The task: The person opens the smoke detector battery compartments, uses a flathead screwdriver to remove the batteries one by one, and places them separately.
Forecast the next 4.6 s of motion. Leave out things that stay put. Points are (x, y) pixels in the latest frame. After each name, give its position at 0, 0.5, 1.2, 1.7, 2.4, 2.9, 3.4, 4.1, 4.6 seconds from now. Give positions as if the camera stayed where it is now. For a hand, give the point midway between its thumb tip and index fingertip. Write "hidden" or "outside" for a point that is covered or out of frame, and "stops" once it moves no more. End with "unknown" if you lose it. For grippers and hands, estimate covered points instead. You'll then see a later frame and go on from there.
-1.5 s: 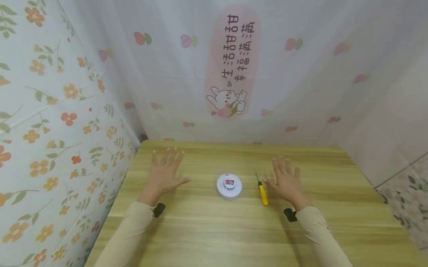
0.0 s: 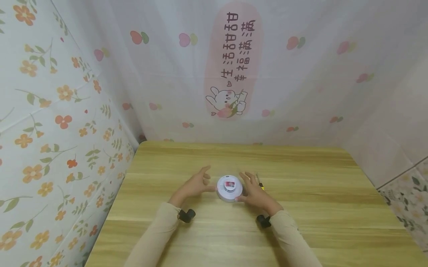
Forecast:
left hand: (216, 177) (219, 183) (225, 188) (227, 187) (226, 186) (225, 184) (225, 182) (225, 181) (223, 186)

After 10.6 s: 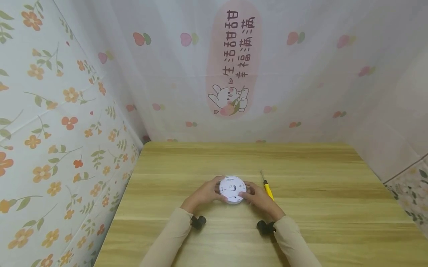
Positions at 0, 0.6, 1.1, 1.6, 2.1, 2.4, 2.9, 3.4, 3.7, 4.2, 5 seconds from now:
right hand: (243, 189) (246, 185) (242, 184) (236, 186) stops

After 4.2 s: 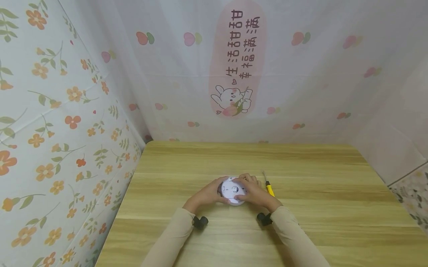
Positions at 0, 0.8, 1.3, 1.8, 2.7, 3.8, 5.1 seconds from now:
white plastic cover plate: (234, 188) (235, 187) (238, 184) (247, 182) (267, 182) (285, 184) (285, 183)
right hand: (236, 191) (236, 190) (239, 186) (249, 184) (271, 183) (289, 185) (292, 189)

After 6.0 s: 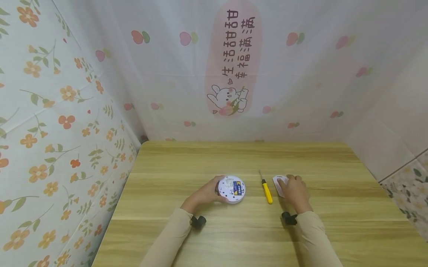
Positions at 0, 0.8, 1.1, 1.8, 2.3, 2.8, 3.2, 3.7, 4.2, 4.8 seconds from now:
right hand: (286, 180) (274, 181) (270, 184) (267, 189) (269, 190) (266, 188) (263, 189) (264, 188) (263, 193) (261, 193)

